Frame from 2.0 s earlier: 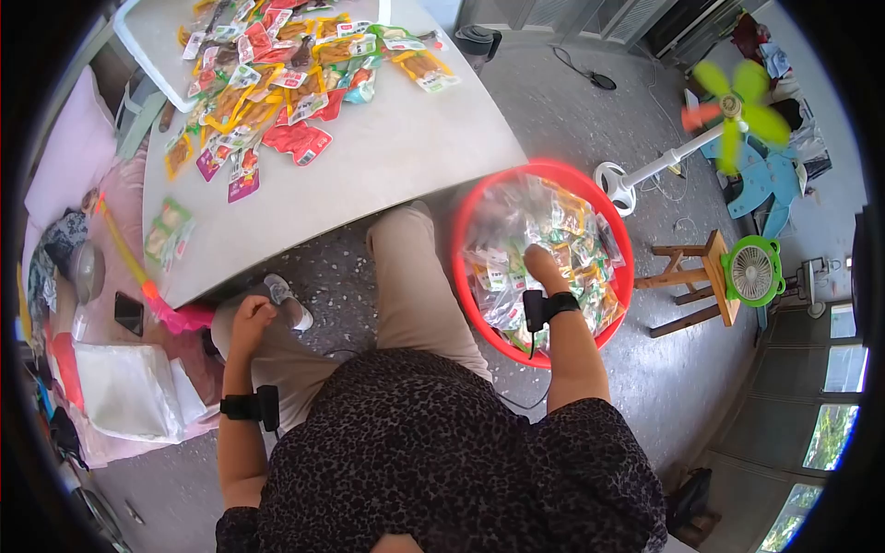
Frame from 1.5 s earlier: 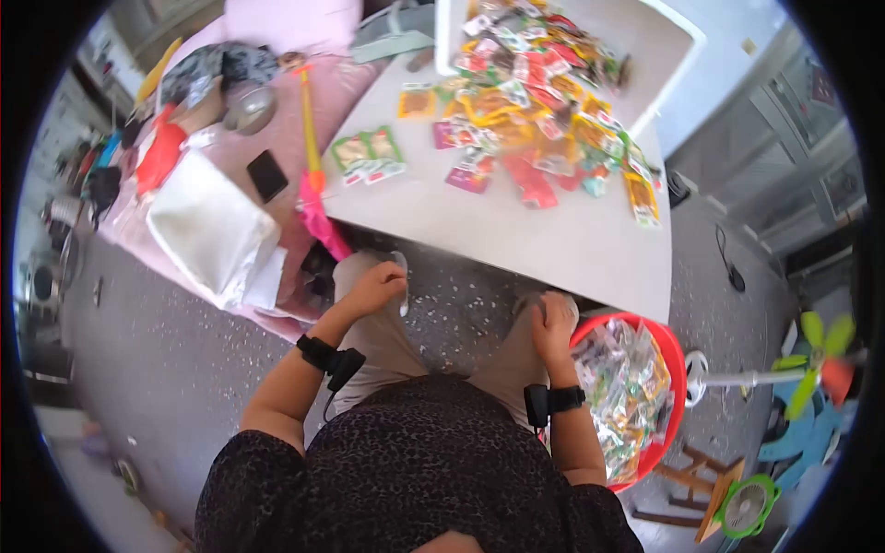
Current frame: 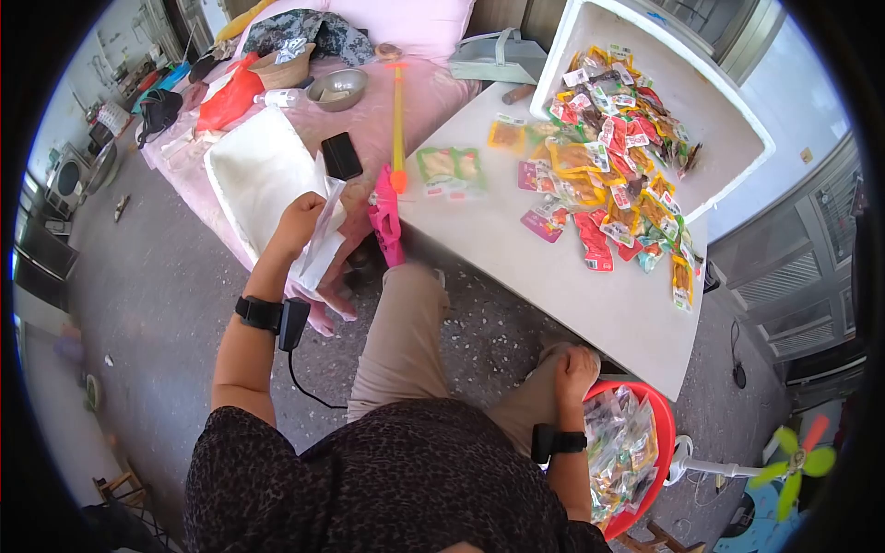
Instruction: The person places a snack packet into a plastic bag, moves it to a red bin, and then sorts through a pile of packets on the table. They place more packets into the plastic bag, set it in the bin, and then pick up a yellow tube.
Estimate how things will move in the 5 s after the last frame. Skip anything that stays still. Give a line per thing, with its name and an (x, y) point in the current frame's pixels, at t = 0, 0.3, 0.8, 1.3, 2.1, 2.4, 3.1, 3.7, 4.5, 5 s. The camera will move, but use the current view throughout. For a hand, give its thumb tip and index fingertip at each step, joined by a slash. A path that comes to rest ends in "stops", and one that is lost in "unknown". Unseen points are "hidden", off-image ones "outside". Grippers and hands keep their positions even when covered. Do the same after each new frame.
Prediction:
clear plastic bag: (324, 214) (412, 252) (443, 303) (445, 299) (449, 302) (449, 301) (451, 291) (463, 227) (473, 225) (475, 224)
purple and white snack packet: (548, 218) (548, 218) (548, 218) (548, 218) (548, 218) (548, 218) (548, 218) (548, 218) (546, 220) (577, 247)
left hand: (325, 207)/(328, 213) (423, 257)/(417, 260) (455, 309)/(448, 309) (474, 346)/(467, 336) (466, 333)/(467, 339) (467, 338)/(467, 340) (474, 340)/(473, 334) (498, 276)/(501, 268) (508, 255)/(505, 253) (508, 256)/(503, 254)
right hand: (566, 357)/(570, 351) (526, 343)/(530, 338) (471, 329)/(465, 331) (479, 325)/(475, 335) (481, 327)/(477, 332) (486, 327)/(482, 331) (487, 331)/(490, 331) (515, 275)/(518, 274) (561, 234)/(563, 225) (592, 251)/(593, 242)

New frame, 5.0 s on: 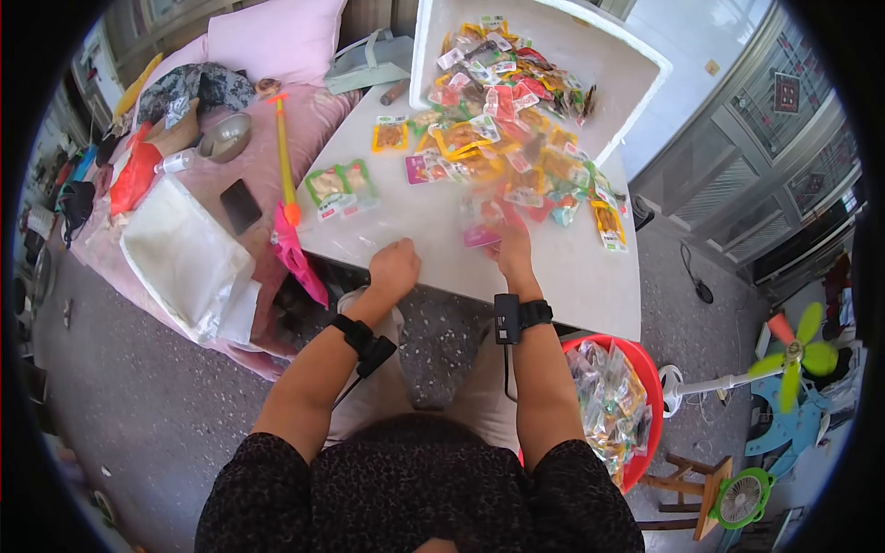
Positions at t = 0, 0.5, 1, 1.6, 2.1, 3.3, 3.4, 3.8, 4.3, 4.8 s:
clear plastic bag: (376, 232) (383, 236) (393, 237) (415, 251) (426, 260) (433, 253) stops
purple and white snack packet: (483, 224) (499, 250) (490, 269) (464, 272) (444, 267) (439, 246) stops
purple and white snack packet: (429, 167) (429, 167) (429, 167) (429, 167) (429, 167) (446, 158) (438, 162) (441, 208) (497, 277) (526, 295)
left hand: (412, 254)/(407, 254) (421, 256)/(415, 256) (433, 254)/(428, 254) (456, 273)/(451, 270) (464, 282)/(463, 278) (419, 163)/(423, 159) (410, 157)/(413, 153) (410, 212)/(416, 212) (493, 278)/(491, 271) (463, 284)/(457, 282)
right hand: (496, 223)/(495, 214) (532, 250)/(527, 248) (520, 258)/(518, 255) (487, 257)/(482, 252) (479, 271)/(473, 269) (497, 267)/(502, 258) (497, 267)/(501, 259) (477, 272)/(497, 248) (514, 301)/(522, 282) (543, 309)/(542, 297)

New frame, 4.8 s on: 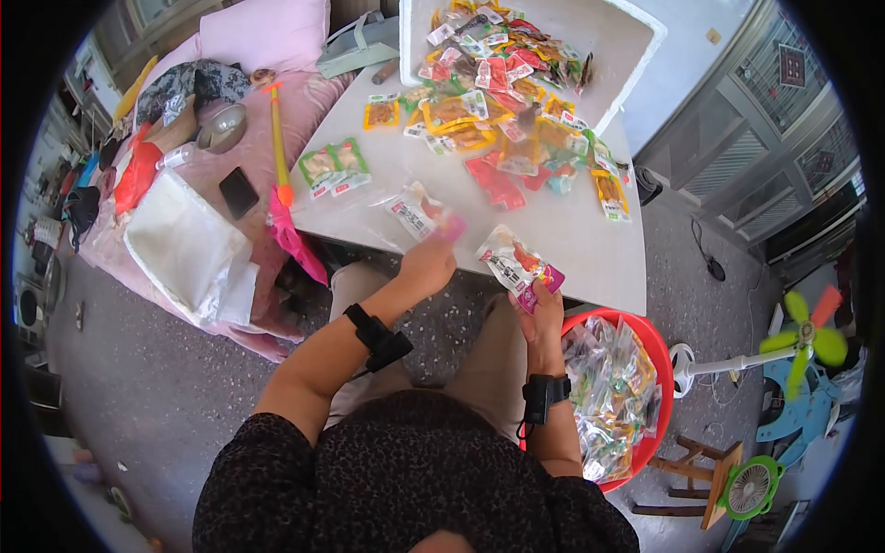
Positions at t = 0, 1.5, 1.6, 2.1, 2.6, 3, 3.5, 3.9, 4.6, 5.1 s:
clear plastic bag: (422, 221) (426, 234) (426, 231) (462, 238) (614, 259) (624, 255) stops
purple and white snack packet: (426, 214) (436, 222) (438, 219) (470, 227) hidden hidden hidden hidden hidden hidden
purple and white snack packet: (520, 265) (416, 232) (417, 229) (453, 237) (613, 256) (624, 252) stops
clear plastic bag: hidden hidden hidden hidden hidden hidden hidden (226, 285) (262, 214) (397, 224)
left hand: (452, 254)/(447, 253) (466, 289)/(460, 272) (467, 287)/(464, 264) (456, 294)/(463, 277) (408, 295)/(413, 279) (368, 288)/(371, 270) (215, 249)/(205, 235) (205, 272)/(204, 272) (280, 228)/(277, 234) (425, 238)/(416, 241)
right hand: (537, 280)/(537, 267) (492, 239)/(491, 236) (502, 236)/(506, 232) (520, 225)/(522, 222) (641, 295)/(642, 291) (642, 291)/(645, 287) (666, 288)/(678, 290) (599, 272)/(609, 264) (460, 263)/(464, 252) (448, 232)/(442, 233)

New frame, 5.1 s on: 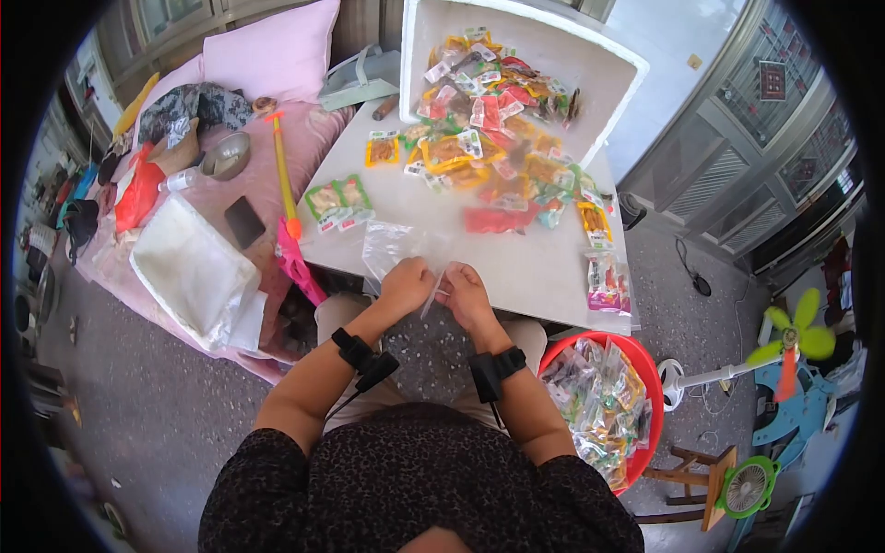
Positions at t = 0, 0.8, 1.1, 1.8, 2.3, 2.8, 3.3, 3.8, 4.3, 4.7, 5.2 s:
clear plastic bag: (404, 260) (414, 284) (413, 275) (401, 249) (392, 250) (393, 252) (406, 252) (405, 249) (411, 251) (412, 250) (441, 250)
red snack packet: (495, 220) (495, 220) (495, 220) (495, 220) (493, 220) (488, 265) (488, 272) (489, 282) (484, 271) (477, 264) (452, 245)
left hand: (429, 273)/(421, 275) (460, 288)/(448, 279) (451, 288)/(443, 281) (433, 264)/(431, 262) (433, 265)/(430, 264) (440, 260)/(439, 262) (458, 270)/(455, 268) (450, 270)/(446, 269) (460, 275)/(457, 273) (456, 272)/(462, 264) (476, 277)/(475, 274)
right hand: (451, 267)/(445, 268) (455, 264)/(455, 268) (454, 267)/(454, 271) (447, 256)/(447, 253) (492, 232)/(492, 225) (484, 284)/(482, 278) (470, 286)/(469, 281) (480, 302)/(479, 295) (466, 289)/(463, 282) (507, 270)/(521, 255) (478, 265)/(476, 261)

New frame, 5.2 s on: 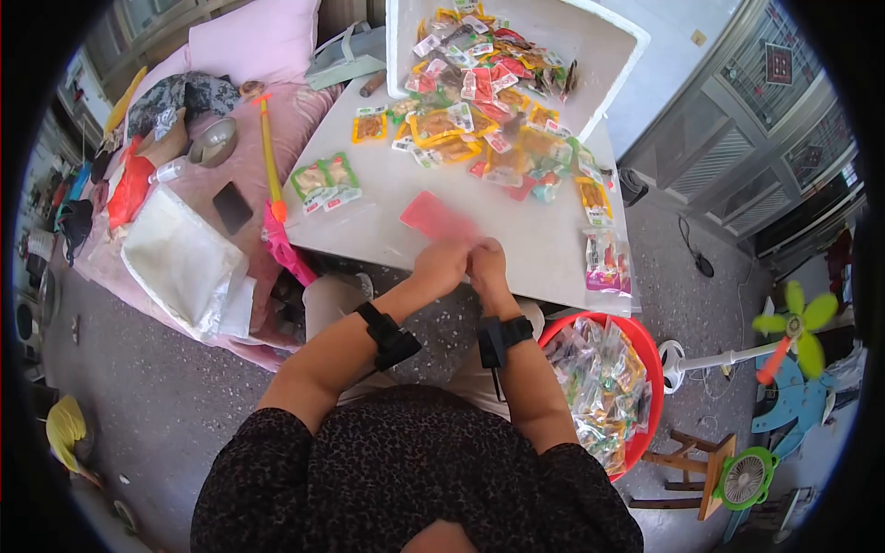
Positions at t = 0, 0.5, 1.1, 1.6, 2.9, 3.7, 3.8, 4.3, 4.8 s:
clear plastic bag: (429, 228) (410, 218) (410, 217) (417, 231) (403, 237) (418, 244) (417, 244) (412, 234) (410, 227)
red snack packet: (438, 223) (408, 211) (407, 211) (412, 223) (398, 230) (401, 226) (401, 224) (407, 221) (405, 212)
red snack packet: (505, 182) (514, 181) (520, 208) (501, 263) (486, 263) (431, 251) (416, 251) (402, 224) (399, 213)
left hand: (465, 256)/(464, 254) (446, 256)/(445, 255) (445, 256)/(443, 254) (450, 253)/(449, 251) (439, 239)/(439, 238) (457, 265)/(463, 253) (461, 263)/(467, 253) (451, 259)/(455, 250) (447, 268)/(455, 257)
right hand: (468, 244)/(466, 239) (523, 202)/(526, 199) (540, 227)/(542, 223) (526, 238)/(523, 235) (513, 274)/(514, 267) (469, 265)/(463, 263) (460, 266)/(454, 261) (468, 247)/(465, 246) (516, 171)/(524, 163)

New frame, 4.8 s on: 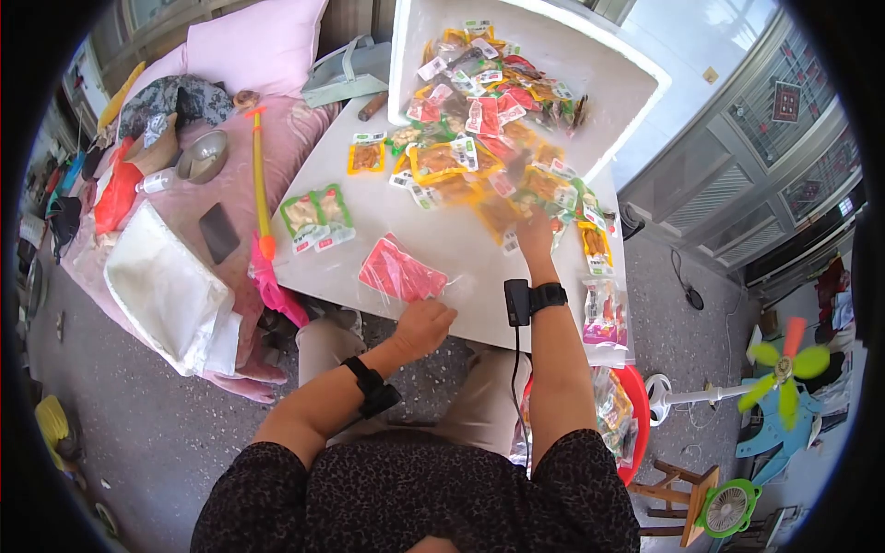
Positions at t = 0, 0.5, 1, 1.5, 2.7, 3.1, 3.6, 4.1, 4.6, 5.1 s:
clear plastic bag: (407, 279) (408, 278) (407, 277) (406, 275) (406, 279) (410, 285) (410, 288) (412, 296) (419, 311) (420, 316)
red snack packet: (404, 267) (403, 266) (402, 266) (403, 266) (403, 267) (407, 275) (408, 278) (410, 286) (407, 297) (419, 299)
red snack packet: (398, 275) (398, 274) (398, 274) (398, 273) (398, 276) (403, 280) (404, 282) (406, 289) (404, 301) (412, 308)
red snack packet: hidden hidden hidden hidden (473, 220) (495, 285) (474, 293) (508, 338) (452, 335) (410, 316)
yellow snack packet: (503, 221) (474, 239) (475, 250) stops
yellow snack packet with white label: (444, 159) (444, 159) (444, 159) (403, 179) (394, 187) stops
left hand: (444, 324)/(454, 314) (446, 326)/(454, 314) (445, 326)/(453, 313) (445, 325)/(453, 312) (443, 326)/(452, 316) (443, 326)/(448, 317) (439, 328)/(434, 324) (448, 317)/(445, 315) (464, 337)/(461, 333) (456, 349)/(455, 342)
right hand: (520, 218)/(529, 209) (485, 240)/(491, 230) (477, 164)/(489, 152) (439, 194)/(440, 191) (507, 222)/(505, 219) (536, 296)/(534, 289) (498, 310)/(507, 293) (542, 347)/(547, 334) (481, 330)/(481, 318) (453, 338)/(446, 334)

